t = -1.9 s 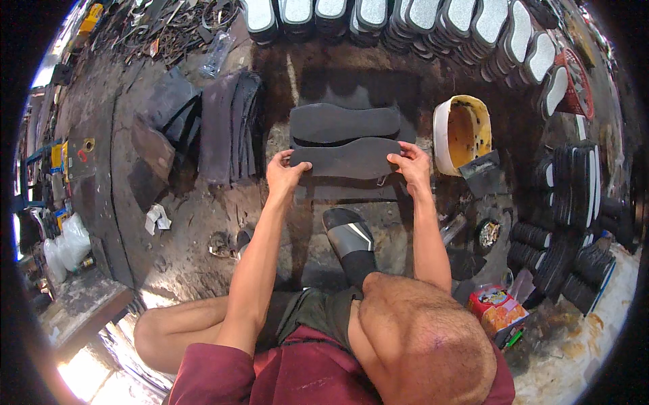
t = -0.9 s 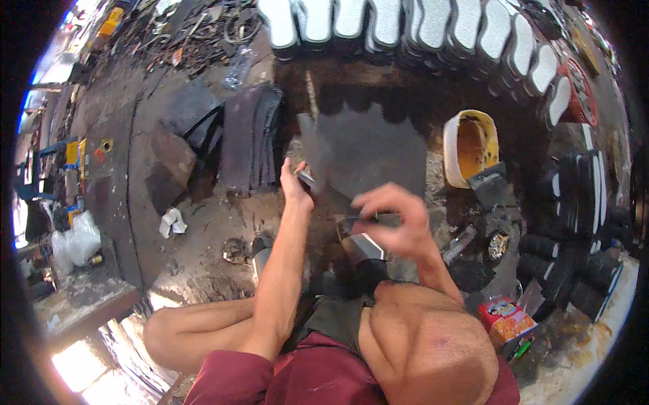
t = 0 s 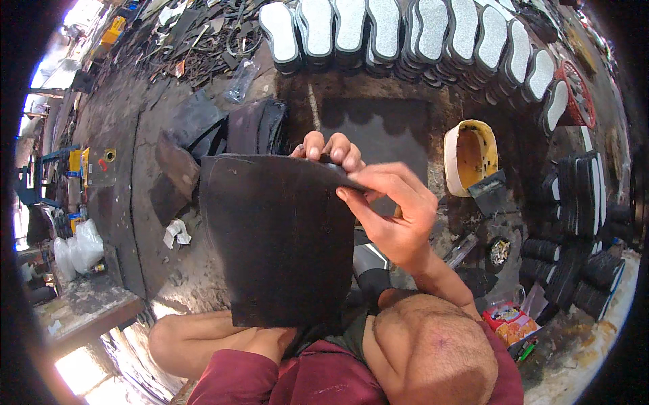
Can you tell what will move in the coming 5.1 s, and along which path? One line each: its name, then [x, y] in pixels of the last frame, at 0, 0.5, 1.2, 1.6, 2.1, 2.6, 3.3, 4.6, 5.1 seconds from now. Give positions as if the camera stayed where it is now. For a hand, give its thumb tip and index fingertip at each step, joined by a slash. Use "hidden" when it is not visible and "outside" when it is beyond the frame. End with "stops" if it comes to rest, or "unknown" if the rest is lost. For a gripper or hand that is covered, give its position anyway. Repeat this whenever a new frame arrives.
black rubber sheet: [282, 238] [335, 211] [234, 135] [213, 107] stops
black rubber sheet with traced outlines: [249, 130] [249, 130] [249, 130] [249, 130] [235, 156] [320, 118] [365, 163] stops
dark foam shoe sole: hidden hidden hidden hidden hidden hidden hidden [407, 23] [360, 105]
white-faced dark shoe sole: [431, 28] [431, 28] [431, 28] [431, 28] [431, 28] [431, 28] [432, 17] [402, 15] [344, 105]
left hand: [299, 148]/[306, 158] [283, 162]/[271, 130] [181, 170]/[187, 168] [235, 172]/[229, 176] [231, 180]/[224, 170] [283, 131]/[259, 113] [346, 191]/[338, 172] [381, 25]/[377, 21] [359, 173]/[333, 138]
right hand: [346, 193]/[363, 167] [328, 182]/[346, 130] [393, 137]/[402, 110] [382, 180]/[384, 161] [373, 192]/[373, 174] [365, 146]/[377, 102] [422, 56]/[402, 38] [452, 66]/[445, 49] [348, 148]/[366, 108]

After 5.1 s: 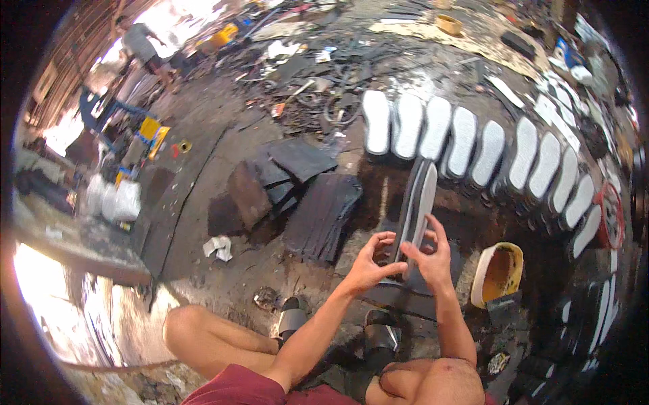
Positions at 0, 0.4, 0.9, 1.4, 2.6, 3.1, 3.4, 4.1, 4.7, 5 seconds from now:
black rubber sheet with traced outlines: [406, 261] [406, 261] [406, 261] [421, 248] [418, 252] [418, 252] [418, 252] [422, 252] [392, 244] [409, 269]
dark foam shoe sole: [423, 213] [462, 241] [448, 254] [504, 255] [413, 272] [417, 274] [418, 274] hidden hidden [416, 242]
white-faced dark shoe sole: [411, 209] [304, 216] [309, 230] [309, 230] [309, 230] [309, 230] [309, 230] [309, 230] [309, 230] [306, 222]
left hand: [404, 267]/[393, 232] [305, 246]/[300, 231] [403, 281]/[404, 261] [405, 258]/[410, 253] [373, 266]/[368, 260] [399, 285]/[407, 275] [398, 284]/[407, 274] [386, 247]/[407, 254] [367, 242]/[379, 245] [319, 244]/[295, 228]
right hand: [402, 245]/[426, 215] [458, 261]/[460, 234] [446, 255]/[474, 242] [543, 276]/[560, 266] [445, 281]/[457, 270] [444, 282]/[456, 271] [444, 281]/[454, 272] [439, 276]/[454, 255] [413, 287]/[422, 267] [461, 249]/[480, 233]

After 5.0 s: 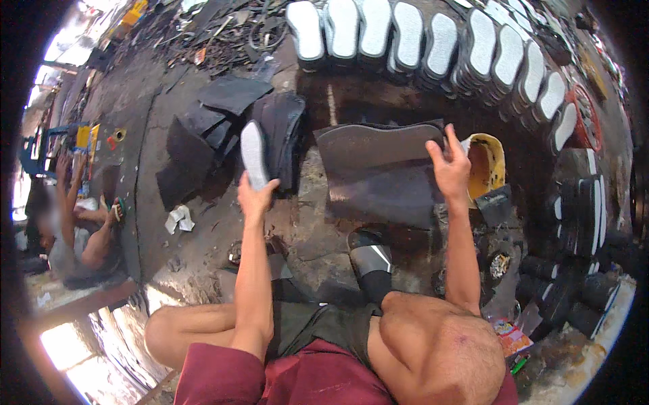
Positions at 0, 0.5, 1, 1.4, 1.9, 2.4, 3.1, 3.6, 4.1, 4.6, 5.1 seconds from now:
black rubber sheet with traced outlines: [380, 176] [384, 162] [384, 162] [384, 162] [381, 172] [306, 211] [301, 219] [312, 224] [377, 207] [360, 206] [210, 120]
white-faced dark shoe sole: [253, 157] [388, 167] [385, 178] [384, 176] [383, 186] hidden hidden hidden hidden hidden hidden
left hand: [274, 175]/[244, 168] [350, 174]/[342, 162] [350, 179]/[340, 166] [349, 177]/[339, 166] [343, 188]/[339, 179] [309, 136]/[321, 141] [310, 120]/[322, 156] [317, 117]/[337, 145] [348, 207]/[349, 159] [333, 170]/[339, 172] [215, 159]/[224, 164]
right hand: [433, 144]/[451, 125] [429, 160]/[437, 148] [424, 179]/[434, 169] [422, 177]/[432, 168] [419, 180]/[434, 171] [361, 259]/[350, 228] [369, 203]/[382, 197] [370, 172]/[407, 132] [359, 188]/[392, 133] [376, 160]/[373, 147] [400, 172]/[404, 154]

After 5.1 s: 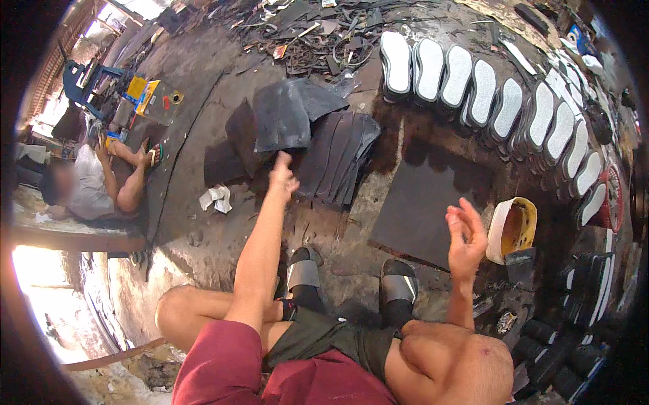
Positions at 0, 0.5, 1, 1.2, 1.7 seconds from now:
dark purplish rubber sheet: [331, 159] [331, 158] [430, 209] [449, 220] [447, 226]
left hand: [277, 154]/[281, 161] [304, 175]/[295, 175] [424, 188]/[418, 192] [412, 213]/[408, 203] [328, 167]/[321, 162]
right hand: [454, 215]/[461, 200] [434, 232]/[438, 217] [449, 215]/[448, 185] [482, 207]/[498, 182] [475, 228]/[484, 213]

